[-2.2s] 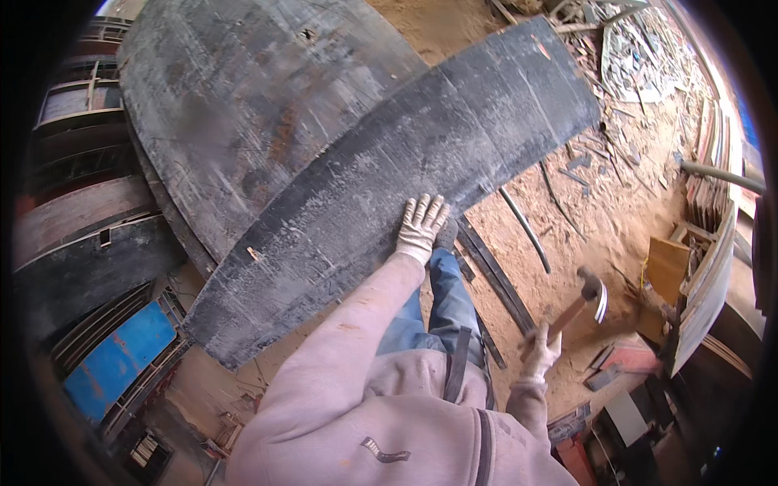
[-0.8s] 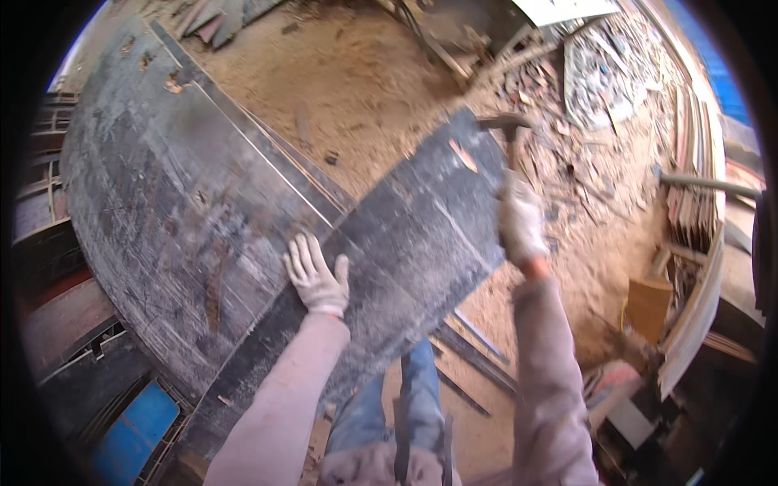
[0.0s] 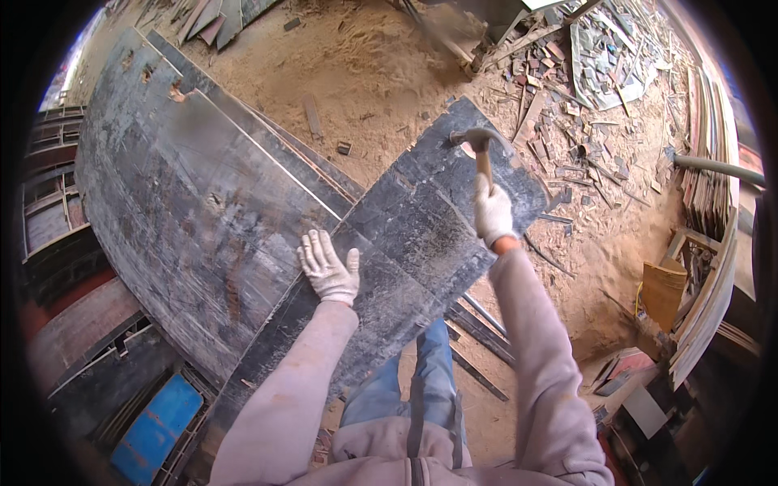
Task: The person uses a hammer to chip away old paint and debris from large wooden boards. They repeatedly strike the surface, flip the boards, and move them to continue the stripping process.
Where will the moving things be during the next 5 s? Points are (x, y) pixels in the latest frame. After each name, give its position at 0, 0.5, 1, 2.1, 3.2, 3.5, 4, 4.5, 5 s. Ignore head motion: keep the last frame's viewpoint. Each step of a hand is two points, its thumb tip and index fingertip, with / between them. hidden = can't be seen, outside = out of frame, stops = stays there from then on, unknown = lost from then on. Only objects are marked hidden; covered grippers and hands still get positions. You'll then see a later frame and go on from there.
claw hammer with wooden handle: (483, 160) (563, 126) (543, 133) (572, 209) (519, 219) (592, 227) (587, 245) (510, 285) (545, 266)
right hand: (492, 167)/(486, 195) (546, 153)/(534, 158) (507, 149)/(512, 154) (576, 203)/(555, 219) (511, 213)/(500, 216) (576, 232)/(568, 238) (564, 248)/(559, 255) (503, 284)/(515, 278) (539, 262)/(551, 253)

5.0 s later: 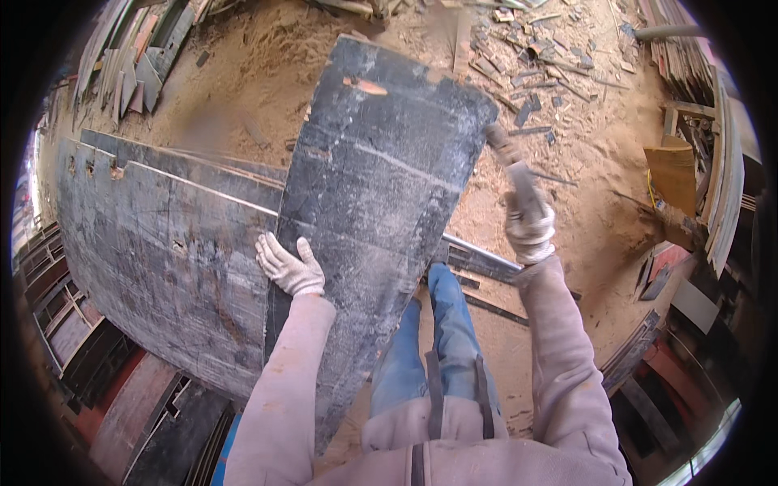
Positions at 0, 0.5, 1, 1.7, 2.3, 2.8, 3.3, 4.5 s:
claw hammer with wooden handle: (518, 182) (495, 157) (535, 170) (523, 178) (545, 146) (514, 146) (456, 300) (393, 303)
right hand: (508, 179)/(520, 164) (499, 176)/(510, 174) (518, 176)/(528, 159) (505, 177)/(518, 163) (516, 153)/(520, 152) (504, 170)/(511, 166) (442, 309)/(446, 310) (366, 299)/(374, 301)

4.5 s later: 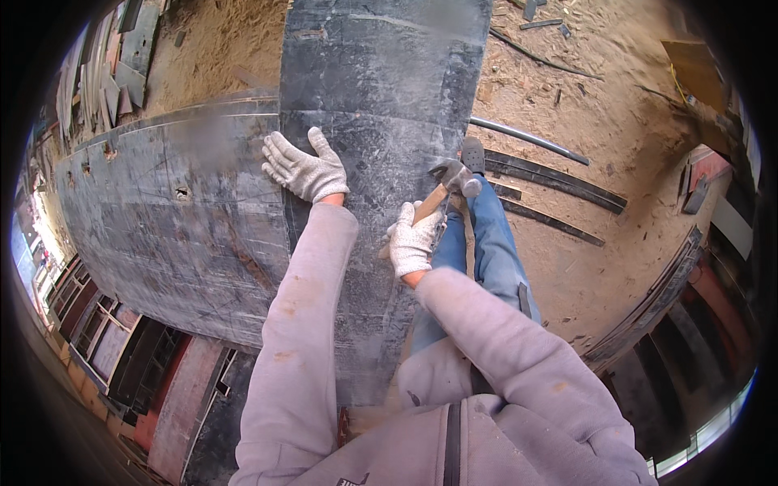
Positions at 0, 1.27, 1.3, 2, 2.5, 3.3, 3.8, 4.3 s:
claw hammer with wooden handle: (434, 200) (465, 215) (472, 216) (482, 207) (425, 189) (475, 242) (470, 206) (457, 217)
right hand: (402, 200)/(412, 203) (448, 240)/(456, 243) (454, 237)/(462, 241) (476, 232)/(490, 214) (460, 188)/(453, 176) (473, 255)/(474, 234) (469, 229)/(484, 219) (461, 237)/(480, 223)

